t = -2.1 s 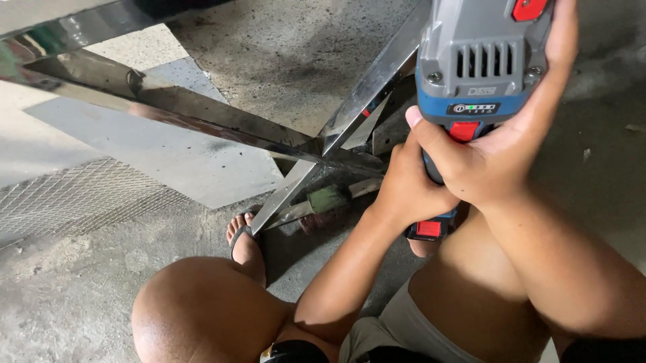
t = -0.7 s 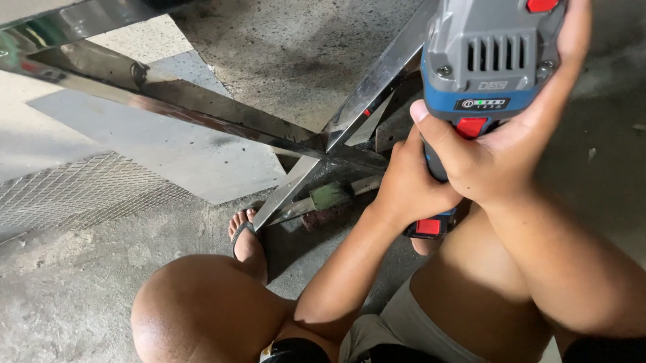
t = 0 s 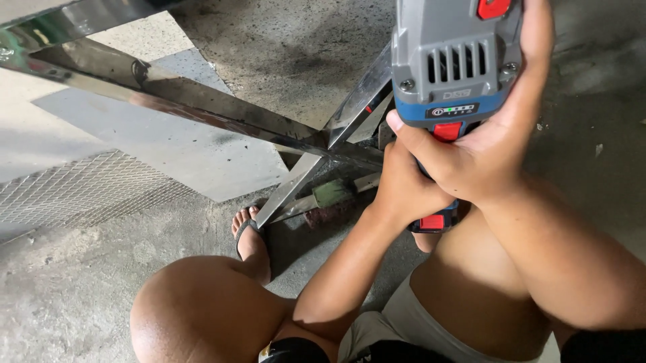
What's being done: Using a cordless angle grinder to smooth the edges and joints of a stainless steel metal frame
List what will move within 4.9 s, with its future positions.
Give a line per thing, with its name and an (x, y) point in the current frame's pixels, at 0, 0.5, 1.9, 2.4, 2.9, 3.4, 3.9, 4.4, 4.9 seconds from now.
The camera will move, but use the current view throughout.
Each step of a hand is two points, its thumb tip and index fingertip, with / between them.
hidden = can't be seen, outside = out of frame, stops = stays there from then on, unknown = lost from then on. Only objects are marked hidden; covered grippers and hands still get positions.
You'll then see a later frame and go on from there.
blue and grey cordless angle grinder: (452, 111) (475, 101) (471, 102) (474, 97) (458, 106) (482, 91) (456, 107) (486, 92) (467, 102)
right hand: (399, 118)/(526, 1) (426, 109)/(557, 5) (422, 108)/(557, 8) (424, 102)/(561, 5) (403, 112)/(538, 3) (419, 95)/(576, 2) (400, 110)/(534, 5) (421, 96)/(580, 7) (412, 110)/(546, 5)

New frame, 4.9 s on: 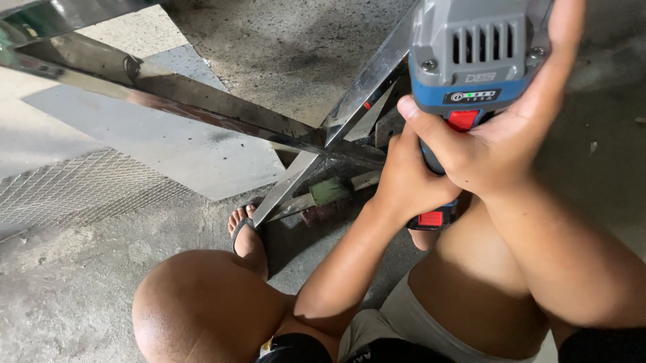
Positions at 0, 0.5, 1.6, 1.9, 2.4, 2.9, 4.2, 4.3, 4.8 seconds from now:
blue and grey cordless angle grinder: (471, 97) (484, 93) (481, 97) (495, 88) (481, 93) (495, 84) (481, 95) (487, 93) (515, 81)
left hand: (462, 167)/(445, 117) (466, 168)/(450, 115) (468, 168)/(450, 120) (473, 169)/(457, 114) (471, 164)/(452, 116) (468, 167)/(451, 111) (467, 162)/(449, 111) (469, 165)/(449, 113) (475, 167)/(459, 113)
right hand: (416, 105)/outside (427, 99)/outside (424, 103)/outside (435, 95)/(590, 1) (425, 104)/outside (429, 89)/outside (422, 105)/outside (430, 102)/outside (449, 84)/outside

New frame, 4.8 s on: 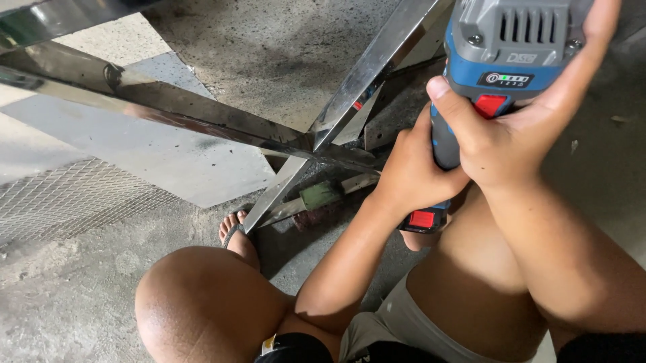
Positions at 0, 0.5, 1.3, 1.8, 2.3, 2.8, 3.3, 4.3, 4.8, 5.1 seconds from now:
blue and grey cordless angle grinder: (504, 81) (496, 85) (505, 78) (502, 80) (501, 84) (503, 84) (513, 79) (529, 71) (515, 72) (494, 81)
left hand: (467, 166)/(450, 113) (469, 163)/(453, 106) (471, 163)/(455, 108) (470, 159)/(454, 102) (476, 163)/(458, 106) (476, 161)/(456, 105) (477, 160)/(457, 99) (481, 162)/(466, 106) (476, 161)/(463, 96) (472, 158)/(456, 103)
right hand: (440, 84)/outside (433, 91)/outside (442, 84)/outside (437, 86)/outside (438, 90)/outside (443, 92)/outside (448, 86)/outside (470, 76)/outside (456, 76)/outside (438, 86)/outside

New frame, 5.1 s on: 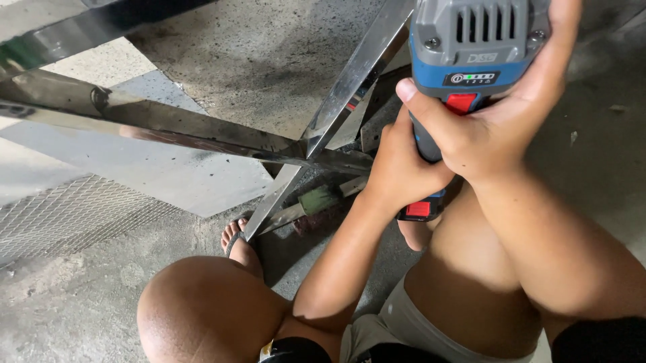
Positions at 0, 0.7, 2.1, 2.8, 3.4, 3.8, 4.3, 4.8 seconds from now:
blue and grey cordless angle grinder: (470, 79) (477, 74) (525, 65) (492, 76) (500, 70) (492, 76) stops
left hand: (456, 155)/(437, 101) (457, 155)/(437, 92) (478, 158)/(448, 108) (466, 155)/(437, 93) stops
right hand: (416, 86)/outside (420, 83)/outside (458, 69)/outside (431, 80)/outside (435, 73)/outside (432, 79)/outside stops

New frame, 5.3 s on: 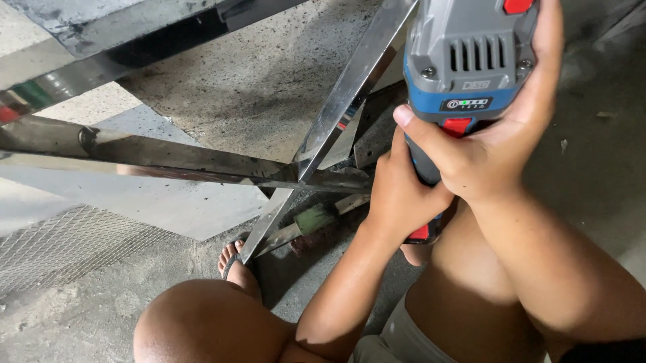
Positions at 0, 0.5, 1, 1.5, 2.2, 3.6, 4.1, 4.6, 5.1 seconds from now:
blue and grey cordless angle grinder: (465, 104) (469, 103) (475, 95) (450, 101) (459, 97) (454, 99) (430, 110) (451, 93) (462, 93)
left hand: (454, 174)/(423, 121) (453, 174)/(423, 125) (455, 172)/(421, 130) (441, 171)/(412, 119) (443, 171)/(410, 130) (439, 173)/(410, 123) (430, 173)/(399, 122) (439, 168)/(404, 122) (446, 169)/(414, 125)
right hand: (407, 112)/(538, 1) (412, 110)/(550, 7) (414, 100)/(550, 1) (395, 106)/(523, 5) (399, 104)/(527, 6) (397, 104)/(520, 11) (377, 118)/(486, 15) (395, 103)/(508, 11) (402, 105)/(529, 7)

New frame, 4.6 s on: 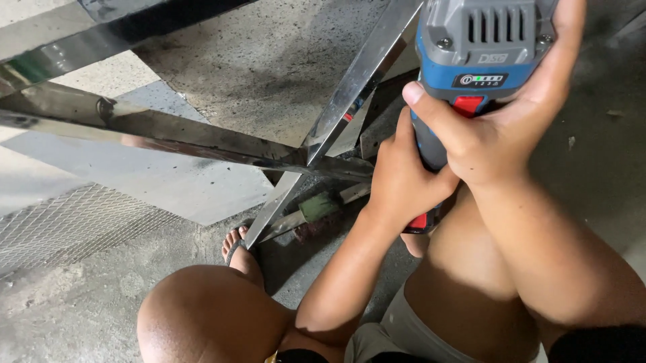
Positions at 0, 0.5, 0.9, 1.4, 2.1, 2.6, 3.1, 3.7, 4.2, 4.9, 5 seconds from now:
blue and grey cordless angle grinder: (479, 81) (492, 82) (498, 83) (551, 80) (522, 86) (502, 86) (499, 80) (532, 84) (559, 91) (516, 89) (512, 91)
left hand: (460, 159)/(425, 111) (467, 161)/(435, 115) (469, 158)/(434, 114) (478, 172)/(445, 133) (479, 170)/(434, 119) (474, 167)/(440, 120) (471, 167)/(434, 123) (474, 161)/(433, 119) (485, 166)/(449, 113) (478, 170)/(443, 122) (477, 168)/(441, 114)
right hand: (420, 90)/outside (429, 91)/outside (435, 91)/outside (479, 81)/outside (467, 85)/outside (446, 87)/outside (445, 77)/outside (463, 87)/outside (481, 87)/(553, 27) (456, 89)/(524, 39) (452, 90)/(514, 41)

